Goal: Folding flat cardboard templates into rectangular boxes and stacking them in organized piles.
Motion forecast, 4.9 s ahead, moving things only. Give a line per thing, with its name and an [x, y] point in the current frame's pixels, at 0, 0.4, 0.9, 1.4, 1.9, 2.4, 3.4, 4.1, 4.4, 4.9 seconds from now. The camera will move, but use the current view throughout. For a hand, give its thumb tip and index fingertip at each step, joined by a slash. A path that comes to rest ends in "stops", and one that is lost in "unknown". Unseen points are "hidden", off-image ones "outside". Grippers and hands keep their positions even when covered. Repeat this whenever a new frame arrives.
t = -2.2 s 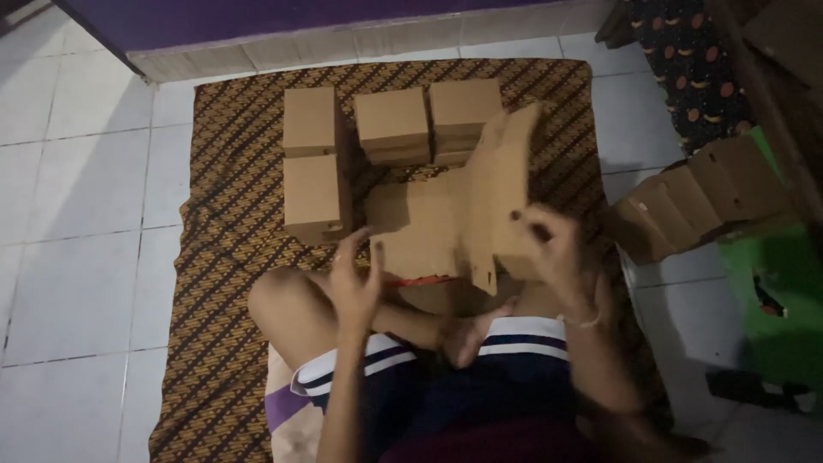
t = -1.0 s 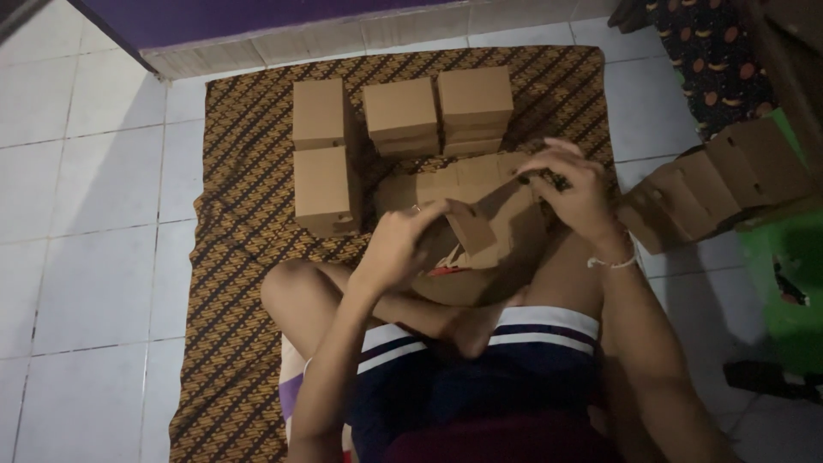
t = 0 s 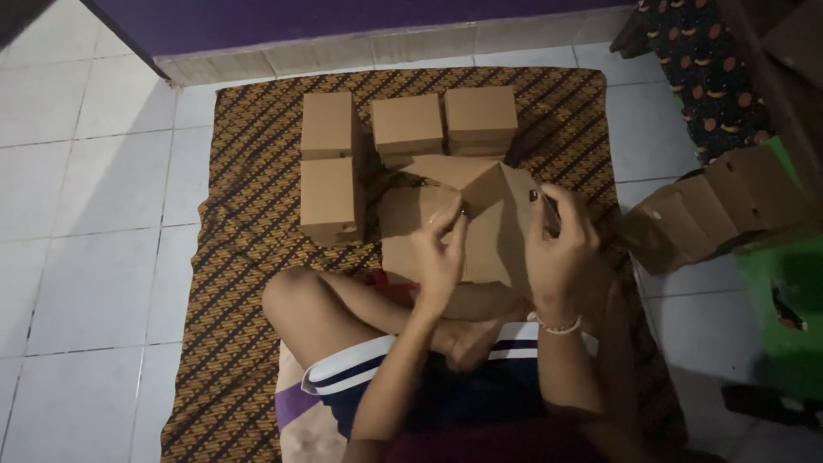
brown cardboard box template: [486, 206] [472, 200] [469, 203] [468, 203] [464, 201] [457, 200] [470, 220] [493, 236] [482, 246] [482, 247]
left hand: [464, 217]/[463, 195] [473, 223]/[467, 203] [476, 230]/[471, 205] [476, 226]/[470, 205] [474, 228]/[465, 207] [469, 228]/[458, 206] [387, 213]/[402, 211] [503, 251]/[495, 246] [509, 264]/[503, 248] [517, 262]/[516, 257]
right hand: [537, 196]/[542, 187] [506, 201]/[510, 206] [501, 209]/[504, 210] [492, 213]/[495, 212] [489, 219]/[489, 217] [476, 229]/[468, 223] [528, 262]/[544, 206] [498, 216]/[496, 200] [483, 244]/[495, 233] [503, 226]/[504, 228]

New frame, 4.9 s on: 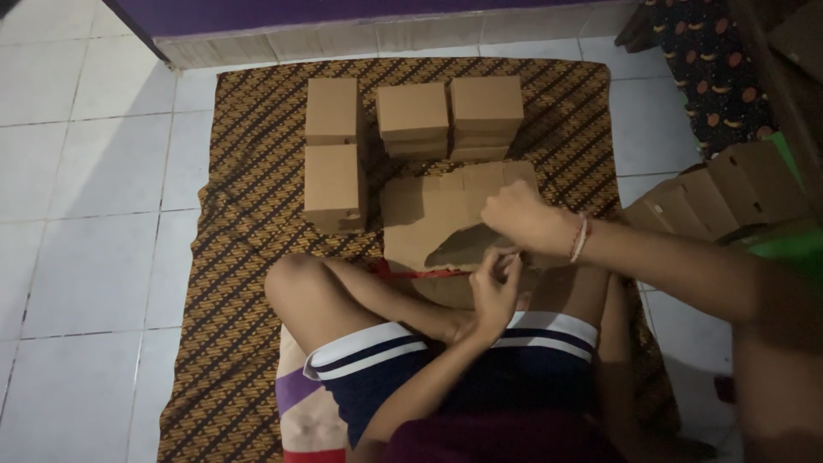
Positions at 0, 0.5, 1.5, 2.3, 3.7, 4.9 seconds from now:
brown cardboard box template: [486, 242] [482, 214] [478, 195] [477, 196] [477, 218] [482, 208]
left hand: [522, 258]/[521, 253] [506, 240]/[501, 229] [506, 208]/[505, 200] [496, 205]/[499, 199] [523, 232]/[514, 233] [468, 208]/[467, 201]
right hand: [507, 222]/[509, 223] [522, 176]/[530, 184] [528, 197]/[539, 194] [523, 200]/[535, 196] [508, 215]/[506, 201] [536, 189]/[531, 185]

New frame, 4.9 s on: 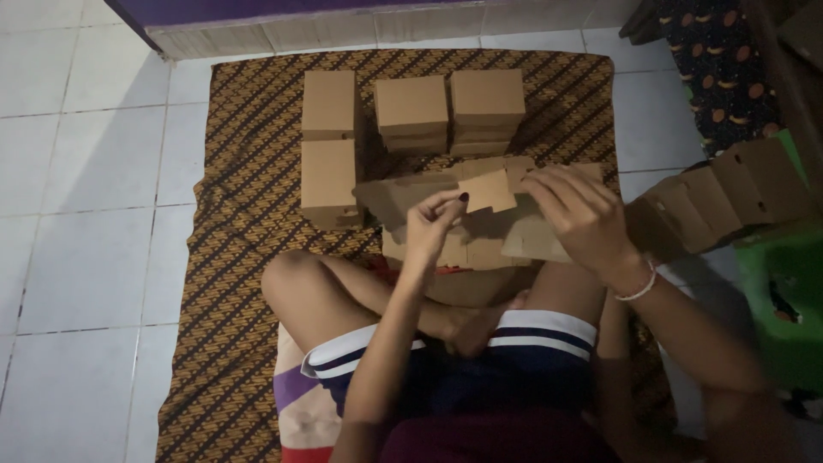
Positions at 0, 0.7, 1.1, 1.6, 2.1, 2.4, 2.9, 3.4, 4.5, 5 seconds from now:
brown cardboard box template: [478, 203] [466, 214] [466, 214] [465, 216] [461, 215] [461, 217] [457, 221] [452, 220] [432, 206] [434, 201]
left hand: [464, 203]/[463, 195] [476, 233]/[481, 216] [497, 226]/[498, 210] [526, 251]/[503, 209] [483, 251]/[483, 251] [489, 241]/[493, 223] [478, 247]/[470, 240] [473, 239]/[471, 219] [353, 200]/[373, 197] [386, 219]/[406, 204]
right hand: [533, 184]/[528, 179] [514, 175]/[516, 177] [515, 180]/[518, 180] [513, 182]/[517, 184] [501, 187]/[507, 192] [501, 188]/[511, 193] [493, 196]/[503, 204] [489, 199]/[492, 200] [508, 199]/[538, 131] [505, 178]/[521, 199]

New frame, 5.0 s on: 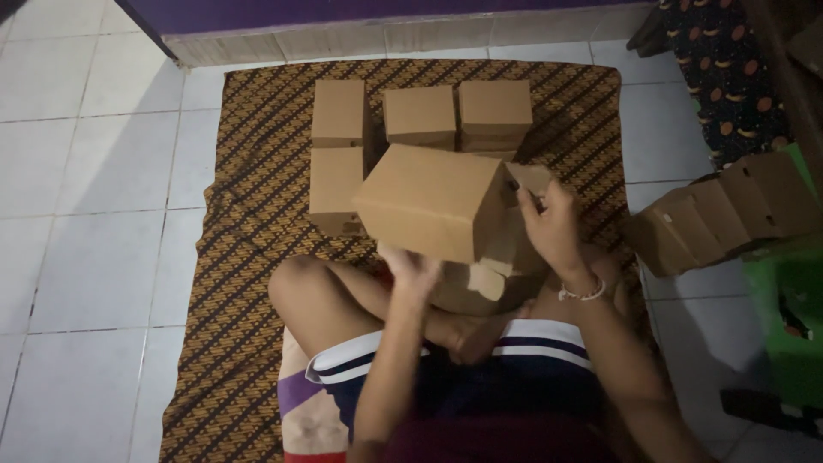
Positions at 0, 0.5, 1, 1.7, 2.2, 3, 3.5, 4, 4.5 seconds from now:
brown cardboard box template: [444, 208] [455, 217] [458, 218] [456, 227] [465, 233] [462, 226] [461, 220] [462, 217] [454, 212]
left hand: [395, 226]/[415, 211] [462, 220]/[446, 211] [449, 203]/[443, 195] [462, 218]/[452, 201] [505, 242]/[485, 230] [469, 230]/[473, 233] [471, 220]/[477, 232] [472, 220]/[474, 224] [474, 225]/[449, 199]
right hand: [515, 188]/[530, 208] [503, 196]/[504, 186] [510, 206]/[495, 208] [489, 219]/[487, 208] [486, 213]/[485, 206] [498, 202]/[491, 198] [498, 201]/[489, 196] [494, 200]/[487, 198] [495, 205]/[483, 202]

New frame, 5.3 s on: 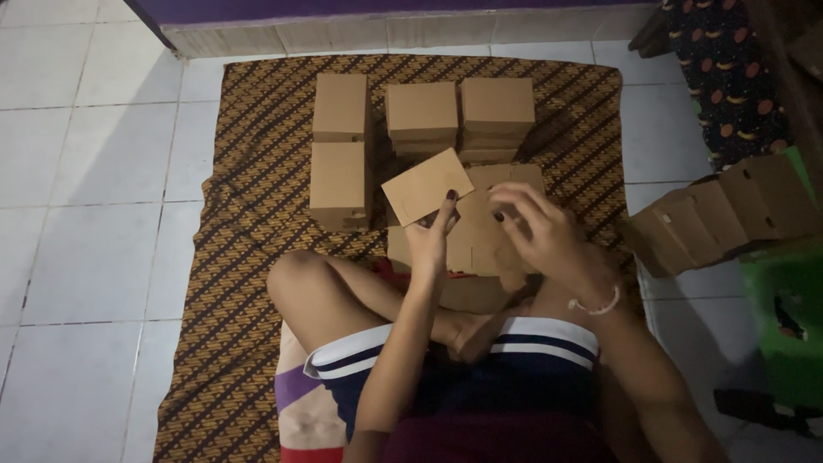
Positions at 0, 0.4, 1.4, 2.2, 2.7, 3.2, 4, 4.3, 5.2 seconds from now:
brown cardboard box template: [440, 199] [436, 201] [474, 223] [453, 240] [452, 242] [460, 247] [465, 237] stops
left hand: [458, 195]/[435, 191] [450, 191]/[423, 184] [505, 241]/[487, 239] [495, 227]/[500, 231] [495, 227]/[496, 225] [495, 228]/[497, 227] [499, 237]/[501, 235] [506, 241]/[497, 221] [499, 231]/[501, 229]
right hand: [503, 216]/[490, 201] [498, 245]/[508, 239] [510, 218]/[518, 225] [509, 222]/[514, 220] [503, 223]/[509, 220] [506, 225]/[508, 218] [508, 223]/[512, 219] stops

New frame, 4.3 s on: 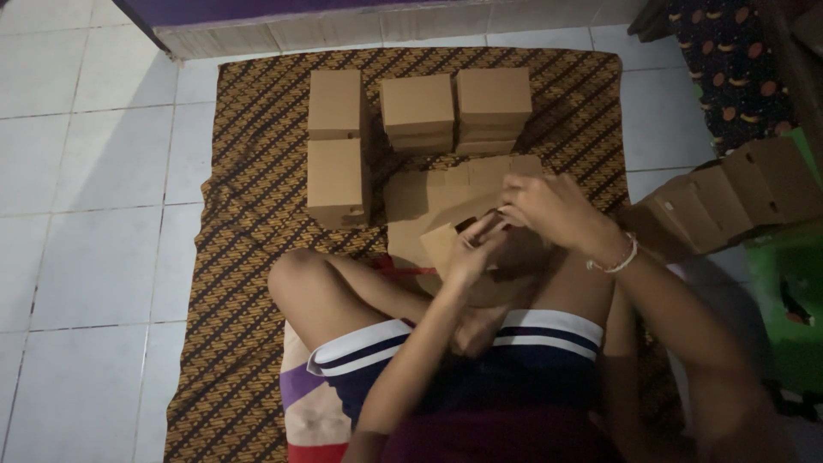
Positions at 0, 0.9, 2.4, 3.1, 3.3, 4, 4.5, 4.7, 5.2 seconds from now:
brown cardboard box template: [469, 234] [465, 232] [457, 221] [461, 220] [469, 222] [475, 215] stops
left hand: [505, 235]/[496, 215] [498, 225]/[500, 222] [483, 216]/[484, 211] [479, 215]/[478, 216] [479, 218]/[478, 221] [417, 209]/[420, 208] [398, 207]/[407, 201] [395, 200]/[419, 197] [480, 201]/[482, 211]
right hand: [504, 207]/[510, 204] [502, 211]/[510, 209] [502, 208]/[496, 198] [505, 227]/[493, 218] [501, 228]/[491, 220] [561, 217]/[576, 164] [538, 185]/[545, 181] [534, 186]/[544, 177] [520, 189]/[515, 186]

